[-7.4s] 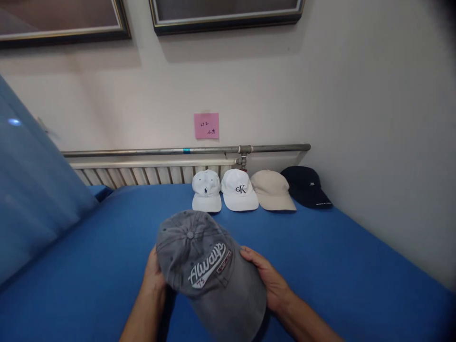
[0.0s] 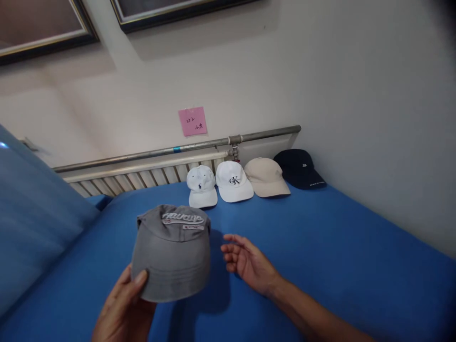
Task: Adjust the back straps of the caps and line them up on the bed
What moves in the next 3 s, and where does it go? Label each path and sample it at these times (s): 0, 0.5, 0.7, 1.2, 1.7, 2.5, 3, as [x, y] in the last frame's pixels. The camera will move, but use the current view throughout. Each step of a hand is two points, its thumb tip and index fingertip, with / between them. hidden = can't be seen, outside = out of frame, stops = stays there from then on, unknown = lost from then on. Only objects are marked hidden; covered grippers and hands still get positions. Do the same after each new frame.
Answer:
gray baseball cap with Always lettering: [172, 249] [155, 208] [160, 184] [175, 200] [175, 198] [176, 196] [173, 198]
left hand: [148, 266]/[149, 254] [134, 213]/[135, 203] [145, 192]/[146, 184] [161, 210]/[161, 205] unknown
right hand: [233, 235]/[227, 237] [229, 242]/[225, 247] [228, 243]/[224, 248] [222, 254]/[221, 257] [220, 272]/[217, 269] [221, 276]/[217, 273] [221, 278]/[215, 273]

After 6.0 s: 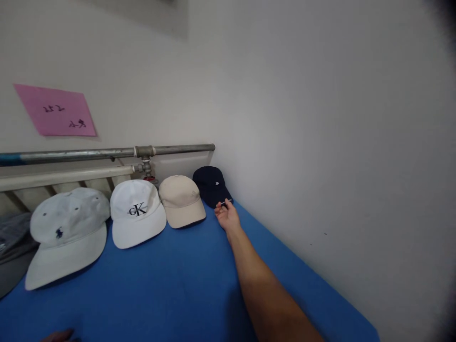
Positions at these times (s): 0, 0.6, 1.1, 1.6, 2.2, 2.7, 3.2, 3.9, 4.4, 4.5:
dark navy baseball cap: [213, 186] [208, 184] outside outside hidden outside outside outside outside outside
right hand: [225, 198]/[222, 199] [217, 215]/[221, 216] [149, 292]/[158, 290] [131, 306]/[127, 294] unknown

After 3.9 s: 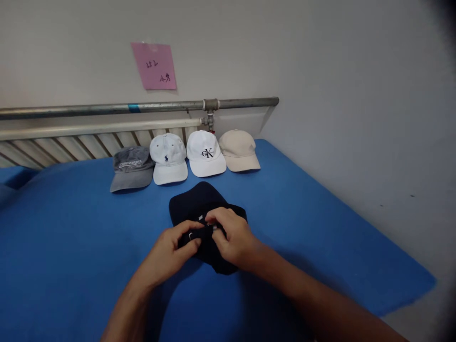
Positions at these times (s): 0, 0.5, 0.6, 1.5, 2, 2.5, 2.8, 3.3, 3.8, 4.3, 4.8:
dark navy baseball cap: [207, 219] [205, 214] [205, 214] [204, 224] [210, 229] [207, 236] [204, 247] [6, 273] outside outside outside
left hand: [199, 239]/[207, 228] [202, 241]/[203, 218] [202, 240]/[203, 218] [201, 236]/[201, 235] [190, 247]/[194, 246] [180, 217]/[182, 228] [155, 210]/[145, 198] unknown
right hand: [219, 229]/[206, 225] [203, 237]/[195, 239] [203, 236]/[197, 238] [218, 233]/[208, 231] [237, 192]/[233, 197] [223, 216]/[212, 206] [220, 217]/[206, 207] [216, 215]/[210, 211] [202, 238]/[198, 236] [203, 240]/[200, 237] [208, 231]/[204, 234]

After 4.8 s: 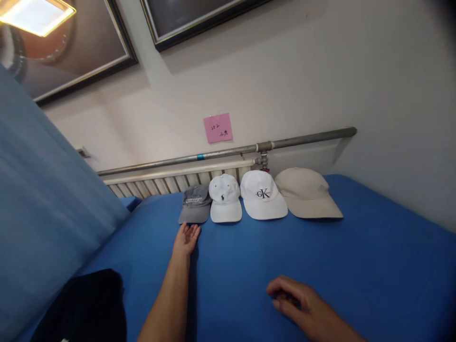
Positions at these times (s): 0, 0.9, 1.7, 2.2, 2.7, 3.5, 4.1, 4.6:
gray baseball cap with Always lettering: [195, 203] [242, 279] [251, 280] [257, 286] [257, 286] [257, 288] stops
left hand: [187, 221]/[190, 220] [218, 267]/[206, 270] [266, 289]/[272, 278] [250, 303]/[257, 299] [267, 305]/[263, 300] [261, 301]/[257, 311] [255, 297]/[255, 303] unknown
right hand: [273, 299]/[267, 301] [297, 301]/[272, 254] [309, 306]/[299, 300] [312, 297]/[290, 294] [275, 308]/[270, 311] [271, 306]/[264, 310] [265, 306]/[264, 313] [269, 290]/[264, 294]

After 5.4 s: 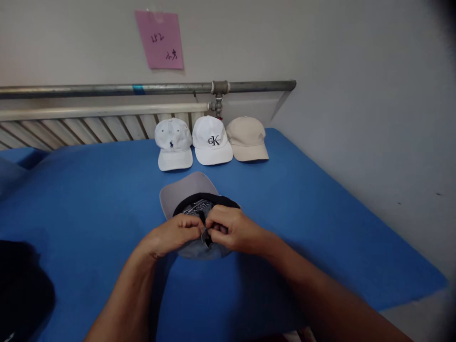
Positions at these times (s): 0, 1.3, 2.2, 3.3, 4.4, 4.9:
gray baseball cap with Always lettering: [199, 216] [198, 214] [199, 215] [199, 216] [225, 201] outside
left hand: [206, 234]/[201, 238] [202, 227]/[195, 234] [198, 223]/[194, 229] [187, 217]/[186, 216] [164, 222]/[175, 220] outside
right hand: [213, 230]/[209, 232] [209, 229]/[209, 227] [215, 228]/[210, 226] [222, 207]/[215, 202] unknown

